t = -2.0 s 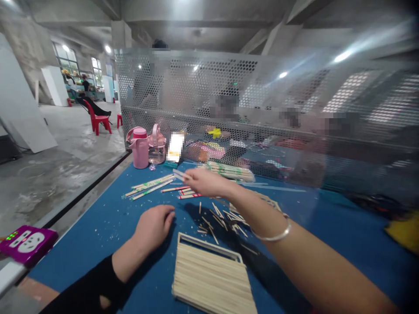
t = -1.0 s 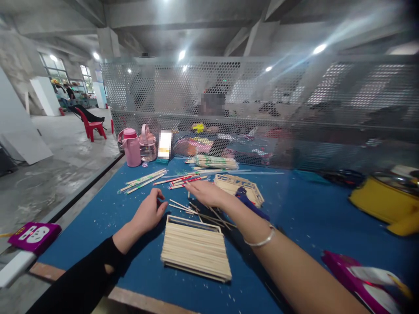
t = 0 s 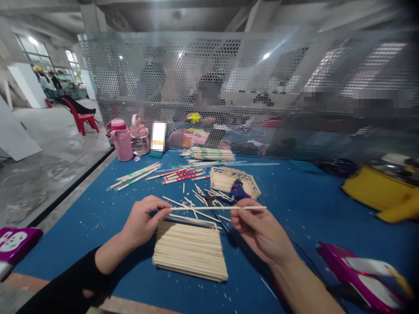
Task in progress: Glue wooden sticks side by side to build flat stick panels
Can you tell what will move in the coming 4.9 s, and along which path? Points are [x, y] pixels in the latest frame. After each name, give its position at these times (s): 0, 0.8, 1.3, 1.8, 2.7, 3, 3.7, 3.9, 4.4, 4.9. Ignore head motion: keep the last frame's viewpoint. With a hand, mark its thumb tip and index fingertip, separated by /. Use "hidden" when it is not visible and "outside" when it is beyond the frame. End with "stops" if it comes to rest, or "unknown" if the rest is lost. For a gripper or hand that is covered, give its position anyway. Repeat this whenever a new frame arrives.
long wooden stick (trimmed panel slat): [215, 208] [208, 234] [203, 230] [193, 222] stops
left hand: [169, 208]/[172, 210] [171, 236]/[179, 236] [160, 225]/[166, 227] [152, 217]/[159, 214] [159, 229]/[163, 218] [159, 229]/[163, 218] [158, 230]/[162, 218] [159, 229]/[163, 218] stops
right hand: [239, 209]/[239, 206] [194, 237]/[182, 229] [228, 234]/[217, 234] [227, 230]/[219, 231] [222, 228]/[211, 230] [221, 228]/[216, 231] stops

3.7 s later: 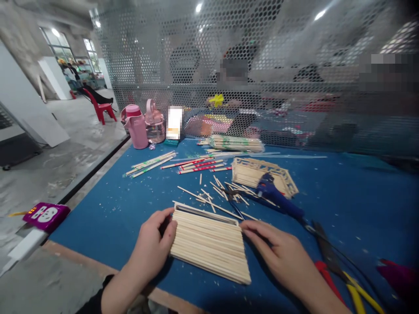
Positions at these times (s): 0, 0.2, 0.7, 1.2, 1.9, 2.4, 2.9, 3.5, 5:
long wooden stick (trimmed panel slat): [208, 217] [209, 218] [208, 217] [209, 218] [208, 217] [209, 218] [197, 220] [194, 209] [235, 232]
blue-handled cutting pliers: [238, 199] [238, 199] [238, 199] [238, 199] [238, 199] [238, 199] [238, 199] hidden [278, 187]
left hand: [174, 222]/[178, 210] [174, 222]/[179, 210] [174, 221]/[179, 210] [176, 222]/[181, 211] [175, 222]/[179, 212] [175, 222]/[179, 210] [209, 220]/[215, 215] [216, 205]/[220, 212] [255, 232]/[260, 250]
right hand: [247, 229]/[238, 229] [247, 228]/[238, 229] [248, 228]/[237, 230] [248, 228]/[239, 231] [247, 228]/[240, 234] [249, 224]/[243, 231] [237, 222]/[227, 223] [234, 205]/[224, 203] [277, 223]/[249, 185]

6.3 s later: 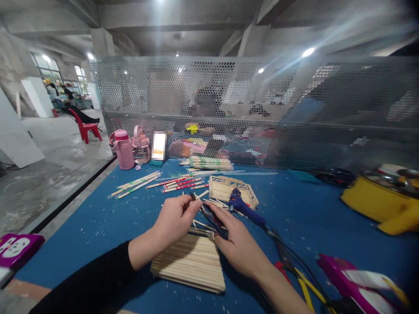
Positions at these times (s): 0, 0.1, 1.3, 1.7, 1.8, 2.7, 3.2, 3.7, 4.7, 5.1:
long wooden stick (trimmed panel slat): [187, 203] [186, 204] [171, 207] [167, 196] [168, 197] [174, 216] [173, 217] [169, 213] [172, 216] [173, 218]
blue-handled cutting pliers: [211, 215] [210, 216] [210, 217] [222, 211] [219, 213] [223, 231] stops
scissors with red and yellow handles: [288, 264] [288, 264] [288, 264] [288, 264] [288, 264] [295, 284] [287, 286] [265, 249] [211, 235] [212, 236]
left hand: [200, 202]/[192, 216] [199, 201]/[190, 216] [193, 205]/[189, 214] [177, 196]/[183, 196] [177, 198]/[185, 195] [190, 220]/[192, 221] [189, 221]/[193, 223] [188, 213]/[194, 212] [190, 216]/[197, 224] [192, 218]/[198, 228]
right hand: [216, 231]/[203, 201] [216, 231]/[203, 200] [225, 235]/[204, 206] [231, 223]/[224, 201] [222, 221]/[222, 203] [283, 269]/[297, 293] [299, 295]/[297, 288] [255, 256]/[249, 224] [209, 241]/[196, 215] [209, 240]/[195, 216]

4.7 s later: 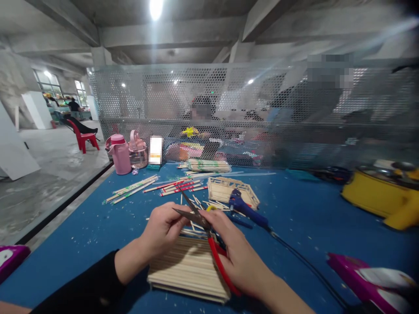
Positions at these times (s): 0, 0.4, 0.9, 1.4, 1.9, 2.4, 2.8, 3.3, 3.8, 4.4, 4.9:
long wooden stick (trimmed panel slat): [169, 216] [170, 218] [169, 219] [171, 220] [173, 217] [172, 219] [172, 219] [170, 218] [162, 216] [203, 218] [185, 229]
scissors with red and yellow handles: [211, 232] [212, 233] [212, 233] [212, 233] [211, 230] [212, 233] [212, 233] [227, 227] [279, 269] [241, 223] [241, 223]
left hand: [189, 215]/[197, 224] [190, 216]/[197, 228] [189, 216]/[191, 231] [189, 214]/[196, 227] [188, 213]/[194, 225] [190, 216]/[195, 231] [191, 214]/[198, 230] [188, 212]/[195, 214] [179, 213]/[190, 200] [178, 207]/[185, 195] [151, 210]/[155, 211]
right hand: [210, 242]/[195, 214] [209, 241]/[194, 215] [209, 239]/[194, 218] [207, 240]/[193, 217] [207, 239]/[194, 215] [210, 240]/[195, 218] [207, 240]/[194, 218] [225, 239]/[216, 215] [291, 281]/[277, 265] [222, 222]/[214, 227] [216, 231]/[209, 236]

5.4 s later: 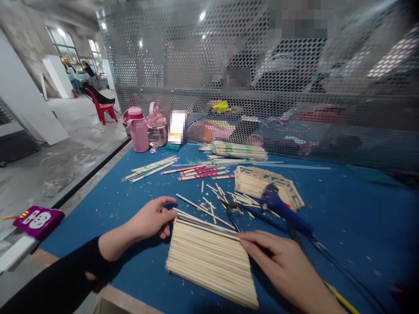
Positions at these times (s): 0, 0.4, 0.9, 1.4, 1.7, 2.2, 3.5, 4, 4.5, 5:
long wooden stick (trimmed panel slat): [206, 223] [206, 223] [207, 226] [209, 226] [208, 227] [208, 225] [214, 235] stops
left hand: [177, 210]/[178, 203] [179, 212]/[178, 203] [183, 216]/[177, 204] [184, 216]/[177, 203] [185, 216]/[178, 204] [182, 216]/[178, 206] [233, 267]/[223, 239] [229, 265]/[223, 238] [230, 266]/[223, 236] [242, 284]/[222, 247]
right hand: [243, 237]/[232, 239] [241, 236]/[229, 239] [246, 240]/[230, 237] [248, 242]/[234, 242] [250, 245]/[233, 240] [249, 244]/[233, 241] [248, 248]/[231, 240] [257, 242]/[243, 233] [253, 252]/[238, 250] [246, 250]/[237, 248]

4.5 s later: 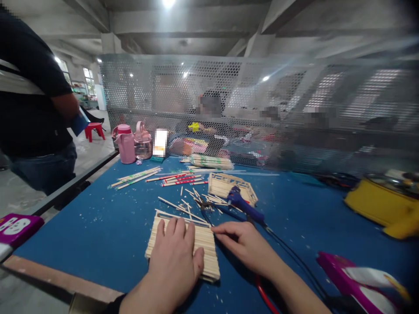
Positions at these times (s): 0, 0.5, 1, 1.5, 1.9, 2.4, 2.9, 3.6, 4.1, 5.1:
long wooden stick (trimmed panel slat): [185, 221] [185, 221] [185, 221] [185, 221] [185, 221] [185, 221] [185, 221] [189, 224] [192, 238] [164, 248]
blue hot glue gun: [244, 204] [244, 204] [244, 204] [244, 204] [244, 204] [242, 202] [243, 201] [250, 210] [256, 225] [253, 227]
left hand: [199, 245]/[196, 225] [206, 255]/[194, 232] [205, 254]/[194, 234] [205, 253]/[194, 234] [205, 253]/[196, 232] [204, 252]/[194, 234] [204, 252]/[194, 232] [172, 223]/[183, 226] [182, 230]/[186, 237] [159, 241]/[156, 249]
right hand: [217, 232]/[207, 234] [212, 231]/[207, 234] [216, 230]/[212, 231] [219, 231]/[212, 234] [220, 228]/[214, 232] [249, 211]/[247, 203] [241, 201]/[245, 200] [248, 215]/[248, 224] [251, 231]/[261, 253] unknown

